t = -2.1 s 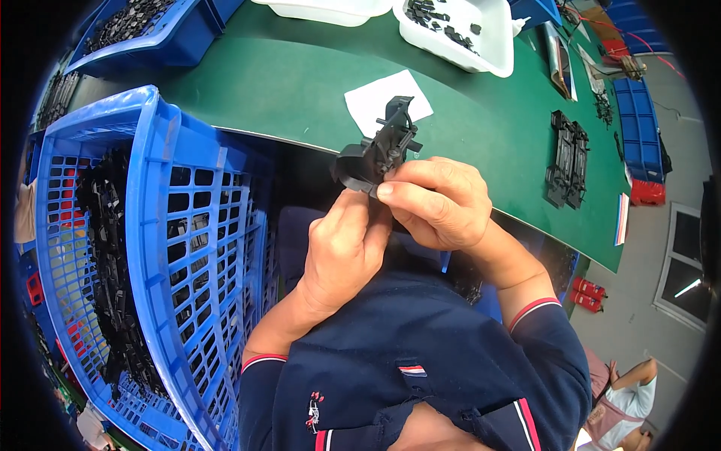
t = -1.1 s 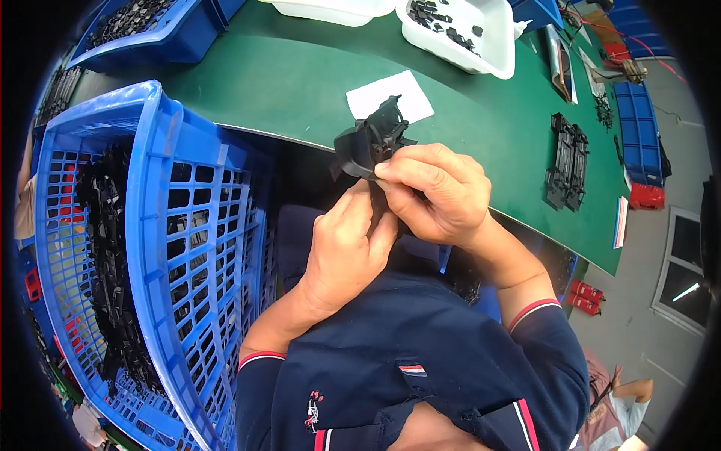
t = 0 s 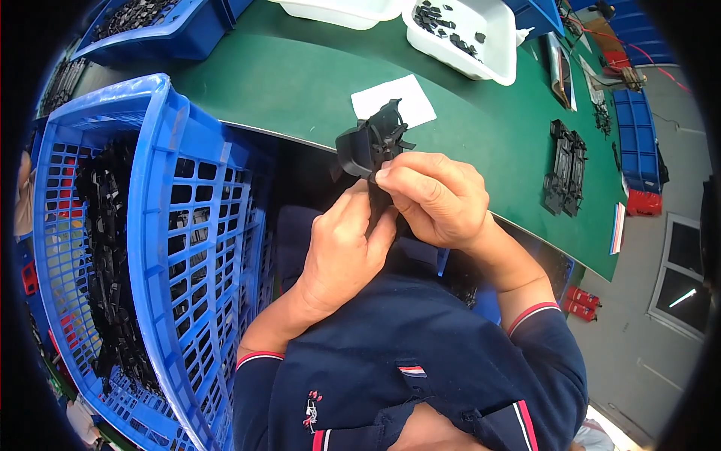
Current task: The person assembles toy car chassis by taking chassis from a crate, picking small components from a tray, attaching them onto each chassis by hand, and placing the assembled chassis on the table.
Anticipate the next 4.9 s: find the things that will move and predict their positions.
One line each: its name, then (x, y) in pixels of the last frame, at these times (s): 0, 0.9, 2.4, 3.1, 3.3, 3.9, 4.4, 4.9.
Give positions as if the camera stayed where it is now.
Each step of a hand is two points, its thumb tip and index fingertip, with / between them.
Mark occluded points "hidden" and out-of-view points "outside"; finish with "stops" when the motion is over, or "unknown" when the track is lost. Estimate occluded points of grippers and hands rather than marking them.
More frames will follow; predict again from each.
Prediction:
black toy car chassis: (375, 156) (383, 164) (378, 166) (376, 163) (376, 163) (378, 163) (379, 171) (394, 167)
small black plastic component: (374, 178) (386, 200) (377, 192) (375, 192) (375, 191) (378, 189) hidden hidden
left hand: (389, 211)/(384, 191) (392, 216)/(384, 208) (391, 223)/(387, 205) (395, 224)/(392, 207) (394, 223)/(389, 207) (396, 222)/(392, 205) (397, 220)/(393, 205) (407, 198)/(409, 175)
right hand: (390, 182)/(387, 173) (404, 206)/(397, 199) (394, 199)/(392, 189) (391, 197)/(389, 187) (390, 198)/(388, 188) (388, 198)/(393, 182) (395, 209)/(414, 191) (471, 181)/(475, 160)

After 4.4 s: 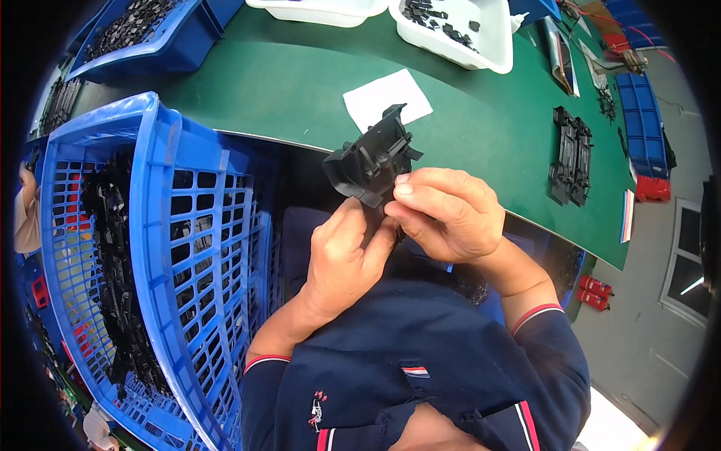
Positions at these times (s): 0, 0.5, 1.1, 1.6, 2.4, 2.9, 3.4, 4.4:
black toy car chassis: (374, 169) (390, 165) (521, 140) (530, 135) (553, 145) stops
left hand: (395, 218)/(389, 203) (402, 196)/(404, 172) (520, 138)/(509, 121) (530, 132)/(511, 111) (531, 145)/(517, 115) (70, 166)/(69, 168) (182, 251)/(173, 250) (76, 393)/(67, 371)
right hand: (390, 208)/(406, 190) (470, 174)/(473, 152) (553, 198)/(552, 192) (549, 202)/(549, 198) (551, 202)/(547, 198) (535, 189)/(524, 216) (491, 178)/(489, 194) (510, 76)/(503, 75)

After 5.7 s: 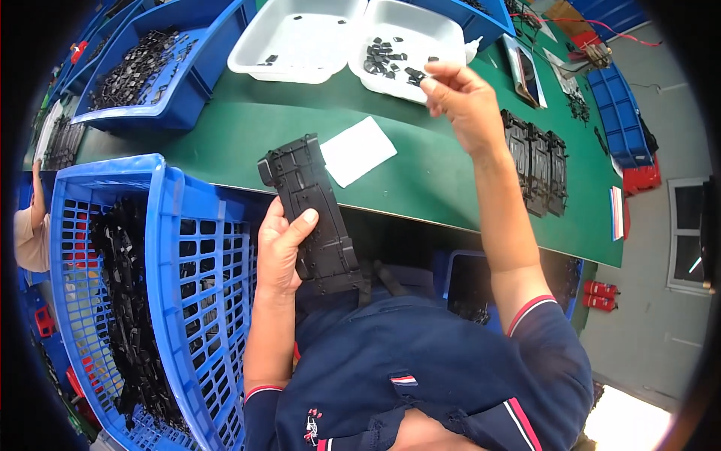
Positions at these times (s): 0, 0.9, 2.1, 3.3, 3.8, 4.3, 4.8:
black toy car chassis: (312, 214) (329, 203) (330, 203) (292, 179) (292, 205) (315, 234) (287, 207)
small black plastic component: (426, 77) (373, 136) (370, 126) (381, 185) (411, 177) (388, 175) (379, 221)
left hand: (315, 211)/(307, 186) (322, 193)/(326, 175) (327, 188)/(328, 171) (292, 189)/(274, 167) (269, 199)/(298, 168) (287, 221)/(346, 188) (292, 208)/(288, 151)
right hand: (423, 82)/(425, 79) (385, 137)/(378, 132) (382, 134)/(369, 118) (391, 186)/(386, 177) (420, 180)/(415, 168) (400, 176)/(395, 162) (390, 222)/(386, 212)

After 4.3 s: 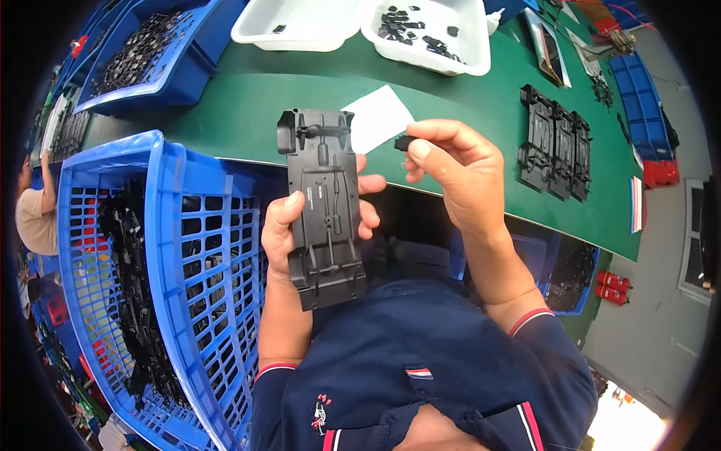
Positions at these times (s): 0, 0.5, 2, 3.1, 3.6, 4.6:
black toy car chassis: (323, 206) (293, 178) (307, 253) (284, 217) (293, 208) (332, 184)
small black plastic component: (403, 143) (394, 193) (386, 198) hidden hidden hidden
small black plastic component: hidden hidden hidden hidden (448, 9) (387, 101)
left hand: (292, 193)/(357, 157) (297, 178)/(294, 119) (339, 267)/(285, 191) (290, 226)/(273, 169) (299, 215)/(287, 161) (323, 173)/(337, 137)
right hand: (417, 144)/(411, 129) (406, 194)/(402, 183) (393, 202)/(395, 192) (432, 42)/(429, 40) (448, 14)/(449, 9) (392, 100)/(387, 93)

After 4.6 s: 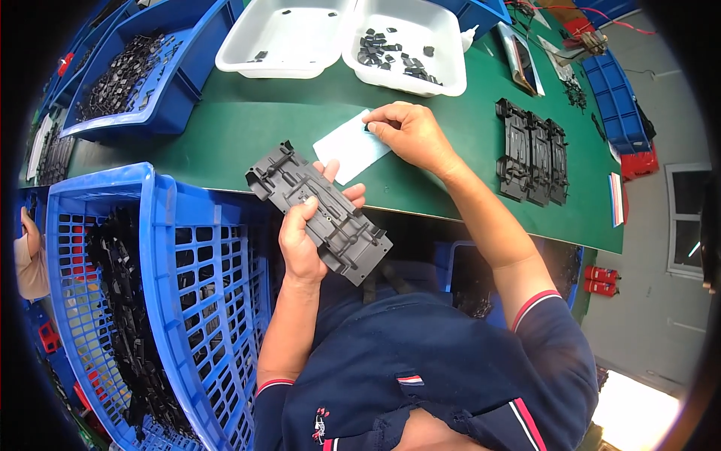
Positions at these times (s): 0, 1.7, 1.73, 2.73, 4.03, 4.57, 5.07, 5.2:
black toy car chassis: (320, 212) (296, 179) (296, 179) (309, 179) (311, 191) (311, 193) (307, 193) (313, 200)
small black plastic component: (368, 126) (380, 245) (379, 244) (376, 247) hidden hidden hidden hidden
small black plastic component: hidden hidden hidden hidden hidden hidden (372, 100) (387, 125)
left hand: (311, 201)/(321, 165) (273, 158)/(291, 125) (274, 158)/(290, 125) (305, 164)/(318, 124) (296, 180)/(317, 152) (300, 182)/(320, 152) (293, 175)/(313, 151) (301, 180)/(322, 156)
right hand: (373, 126)/(368, 119) (393, 250)/(383, 252) (393, 250)/(383, 252) (386, 252)/(380, 252) (288, 43)/(287, 39) (267, 45)/(271, 43) (381, 104)/(371, 95) (391, 127)/(386, 121)

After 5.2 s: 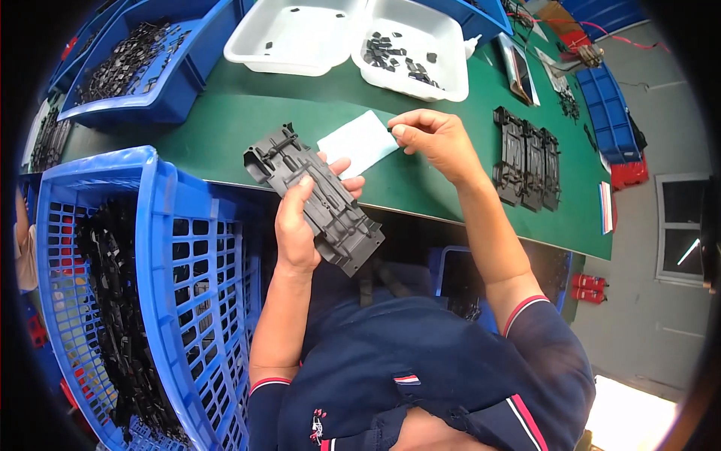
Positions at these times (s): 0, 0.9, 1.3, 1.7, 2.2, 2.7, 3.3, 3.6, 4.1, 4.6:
black toy car chassis: (315, 200) (324, 203) (323, 203) (330, 210) (331, 215) (328, 208) (330, 210) (329, 210) (342, 216) (347, 221)
small black plastic component: (391, 129) (372, 129) (382, 127) (381, 181) (375, 151) (371, 132) (377, 125) (384, 158) (382, 195) (380, 191)
left hand: (304, 178)/(325, 156) (315, 178)/(336, 163) (320, 181)/(335, 163) (354, 225)/(353, 171) (358, 230)/(353, 175) (341, 213)/(346, 172) (344, 212)/(349, 173) (344, 219)/(349, 171) (367, 241)/(366, 179) (374, 247)/(374, 196)
right hand: (395, 130)/(390, 125) (376, 129)/(374, 124) (390, 131)/(387, 123) (385, 199)/(387, 190) (395, 177)/(393, 166) (373, 130)/(372, 125) (381, 126)/(380, 119) (395, 166)/(396, 159) (387, 205)/(391, 197) (385, 202)/(390, 197)

